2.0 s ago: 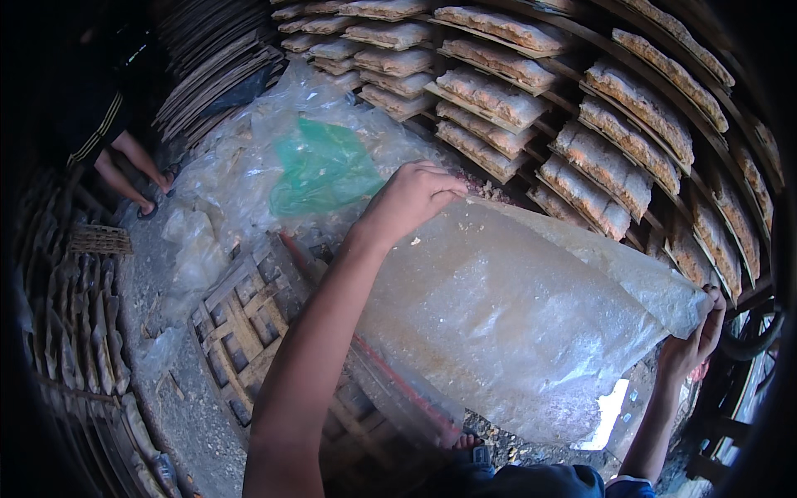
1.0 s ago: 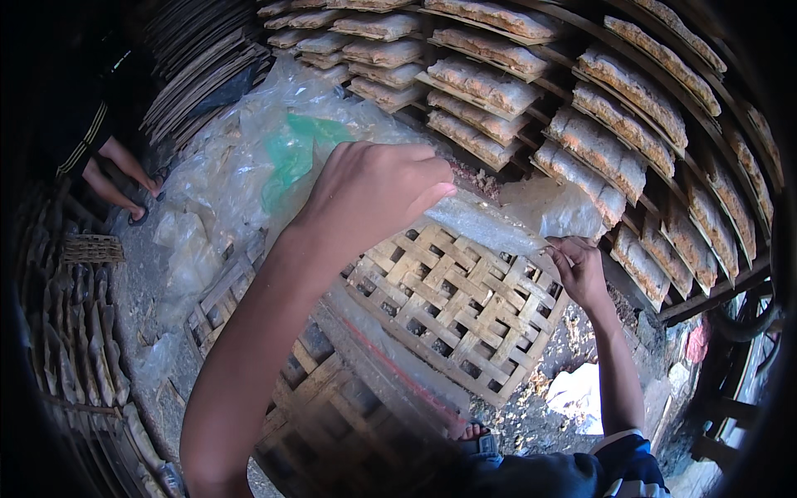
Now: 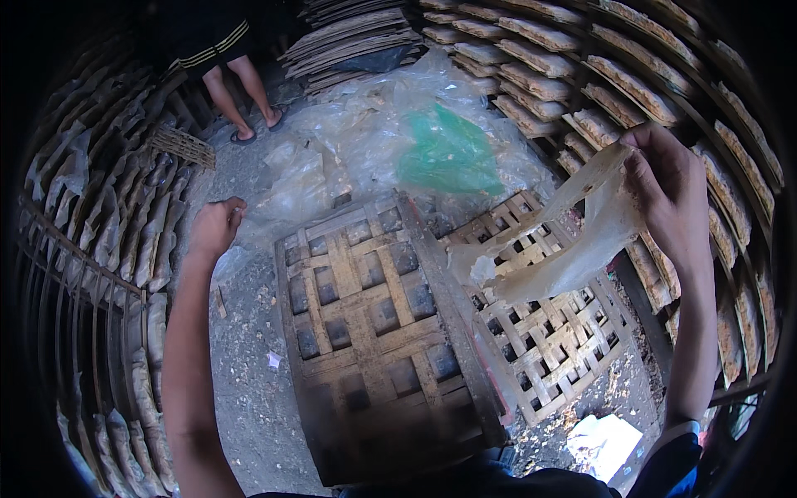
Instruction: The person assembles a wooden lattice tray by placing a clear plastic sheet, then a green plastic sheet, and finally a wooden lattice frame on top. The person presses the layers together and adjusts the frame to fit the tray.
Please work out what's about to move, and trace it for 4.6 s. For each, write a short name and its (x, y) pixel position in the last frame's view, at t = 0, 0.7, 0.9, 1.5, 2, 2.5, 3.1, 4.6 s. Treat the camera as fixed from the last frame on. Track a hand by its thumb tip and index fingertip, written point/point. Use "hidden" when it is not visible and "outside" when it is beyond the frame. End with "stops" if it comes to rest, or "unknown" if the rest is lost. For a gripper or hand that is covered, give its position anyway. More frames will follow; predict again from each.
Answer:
clear plastic sheet: (567, 249) (368, 272) (403, 311) (402, 321) (399, 331) (395, 321) (381, 320) (391, 335)
left hand: (243, 221)/(245, 216) (255, 301)/(255, 253) (294, 308)/(299, 263) (367, 365)/(362, 330) (361, 367)/(360, 350) (302, 313)/(297, 274) (282, 233)/(283, 237) (293, 296)/(272, 263)
right hand: (629, 155)/(626, 157) (404, 167)/(405, 172) (442, 233)/(450, 240) (461, 272)/(460, 252) (455, 287)/(438, 248) (412, 229)/(412, 228) (407, 217)/(424, 214) (512, 320)/(520, 306)

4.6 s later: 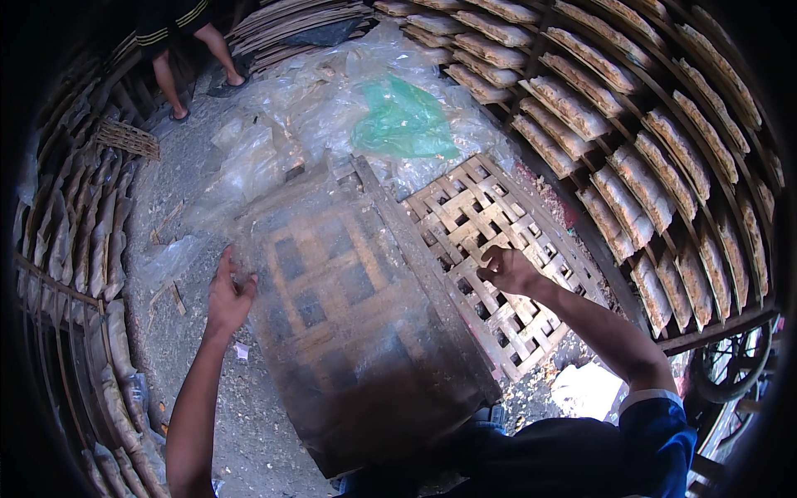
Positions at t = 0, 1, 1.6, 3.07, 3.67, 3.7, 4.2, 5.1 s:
wooden lattice tray: (498, 261) (496, 230) (561, 204) (525, 160) (546, 192) (545, 189) (564, 184) (559, 190)
left hand: (250, 279)/(225, 247) (242, 284)/(226, 262) (241, 283)/(226, 260) (398, 109)/(376, 57) (415, 131)/(388, 82) (425, 124)/(396, 75) (493, 97)/(482, 90) (479, 109)/(470, 97)
right hand: (477, 278)/(484, 264) (524, 293)/(523, 240) (609, 194)/(606, 178) (577, 255)/(570, 253) (572, 292)/(567, 281) (572, 292)/(567, 281) (661, 268)/(654, 233) (645, 262)/(646, 252)

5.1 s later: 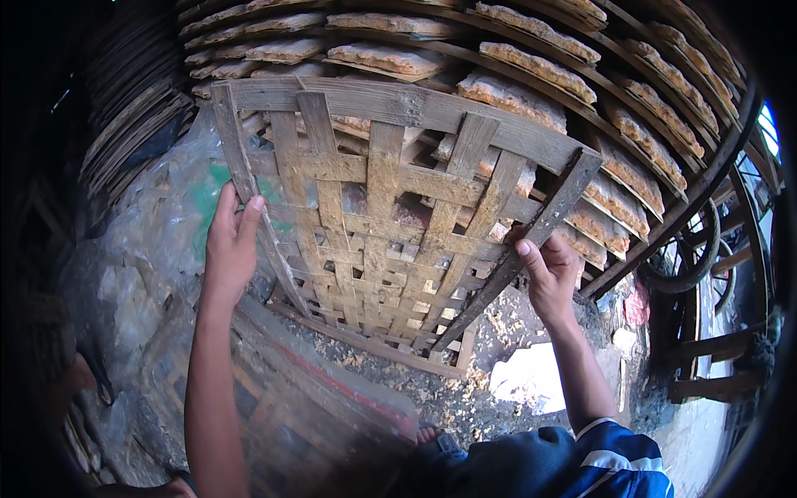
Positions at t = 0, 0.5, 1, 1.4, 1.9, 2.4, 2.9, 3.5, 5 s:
wooden lattice tray: (380, 230) (379, 230) (382, 234) (392, 235) (402, 229) (411, 227) (417, 223) (417, 219) (422, 234)
left hand: (259, 197)/(255, 184) (256, 202)/(252, 186) (253, 209)/(248, 190) (258, 209)/(256, 194) (263, 206)/(258, 183) (265, 206)/(261, 186) (270, 206)/(263, 188) (286, 233)/(279, 212) (307, 293)/(262, 247)
right hand: (514, 254)/(514, 239) (512, 278)/(513, 260) (506, 275)/(506, 259) (513, 264)/(514, 258) (466, 314)/(471, 302) (479, 306)/(488, 288) (471, 311)/(482, 290) (460, 324)/(464, 319) (461, 330)/(464, 324)

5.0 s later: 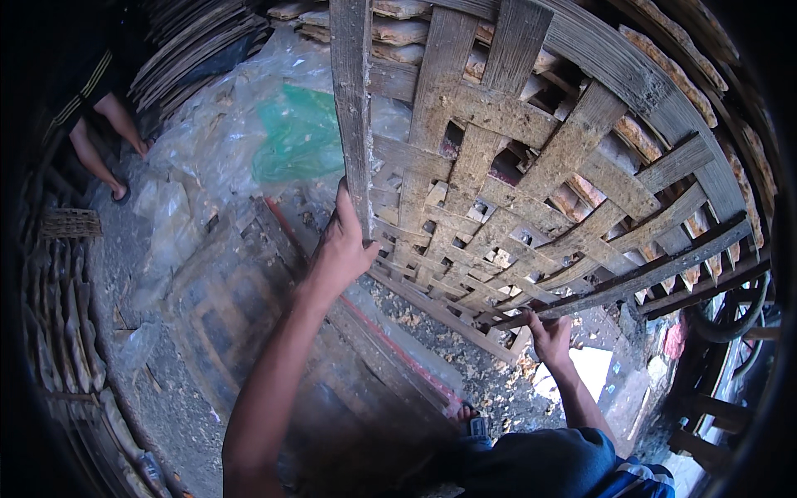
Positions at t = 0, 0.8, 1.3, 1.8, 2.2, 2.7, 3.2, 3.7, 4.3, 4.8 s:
wooden lattice tray: (504, 199) (512, 202) (487, 167) (282, 160) (283, 335) (306, 341) (298, 339) stops
green plastic sheet: (299, 134) (299, 134) (299, 134) (299, 134) (299, 134) (299, 134) (299, 134) (299, 134) (247, 136) (210, 120)
left hand: (376, 239)/(334, 178) (357, 255)/(354, 251) (343, 233)/(315, 192) unknown
right hand: (526, 314)/(529, 307) (526, 313)/(528, 306) (555, 284)/(560, 276) (617, 109)/(576, 77) (371, 311)/(365, 295) (381, 323)/(391, 301) (392, 145)/(379, 136) (363, 209)/(353, 193) (337, 194)/(326, 178) (326, 111)/(317, 99)

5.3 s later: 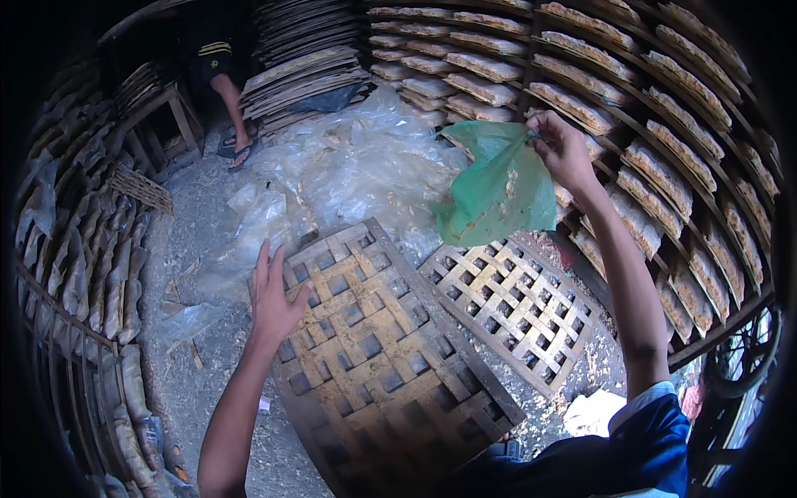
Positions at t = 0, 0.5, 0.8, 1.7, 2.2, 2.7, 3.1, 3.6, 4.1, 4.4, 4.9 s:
green plastic sheet: (498, 187) (552, 258) (562, 259) (538, 260) (520, 254) (529, 250) (551, 220) (536, 231) (565, 227) (589, 237) (582, 252)
left hand: (307, 287)/(283, 247) (495, 223)/(498, 195) (505, 233)/(507, 216) (491, 230)/(499, 214) (468, 232)/(482, 217) (479, 229)/(481, 213) (504, 183)/(494, 163) (527, 200)/(516, 172) (496, 222)/(489, 218) (489, 229)/(484, 219) (470, 237)/(472, 223)
right hand: (531, 141)/(531, 127) (558, 233)/(532, 220) (554, 258)/(544, 215) (531, 262)/(523, 247) (542, 275)/(546, 264) (534, 243)/(530, 232) (610, 190)/(599, 171) (547, 192)/(544, 168) (594, 161)/(594, 150) (648, 150)/(646, 137) (702, 169)/(702, 161)

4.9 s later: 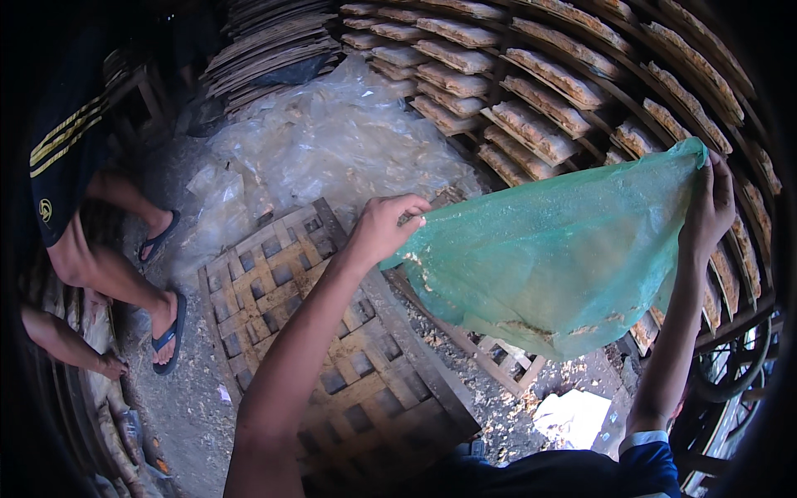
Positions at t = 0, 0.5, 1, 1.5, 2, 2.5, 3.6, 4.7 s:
green plastic sheet: (548, 255) (522, 259) (470, 272) (464, 274) (470, 252) (493, 232) (494, 265) (581, 243)
left hand: (422, 220)/(425, 205) (421, 187)/(428, 165) (427, 208)/(421, 177) (442, 210)/(437, 180) (412, 217)/(405, 193) (403, 191)/(402, 177) (461, 208)/(453, 195) (397, 232)/(387, 221)
right hand: (706, 160)/(705, 150) (669, 191)/(683, 167) (476, 201)/(480, 196) (474, 203)/(475, 181) (512, 173)/(515, 161) (587, 161)/(589, 147) (500, 172)/(499, 162) (734, 148)/(733, 139)

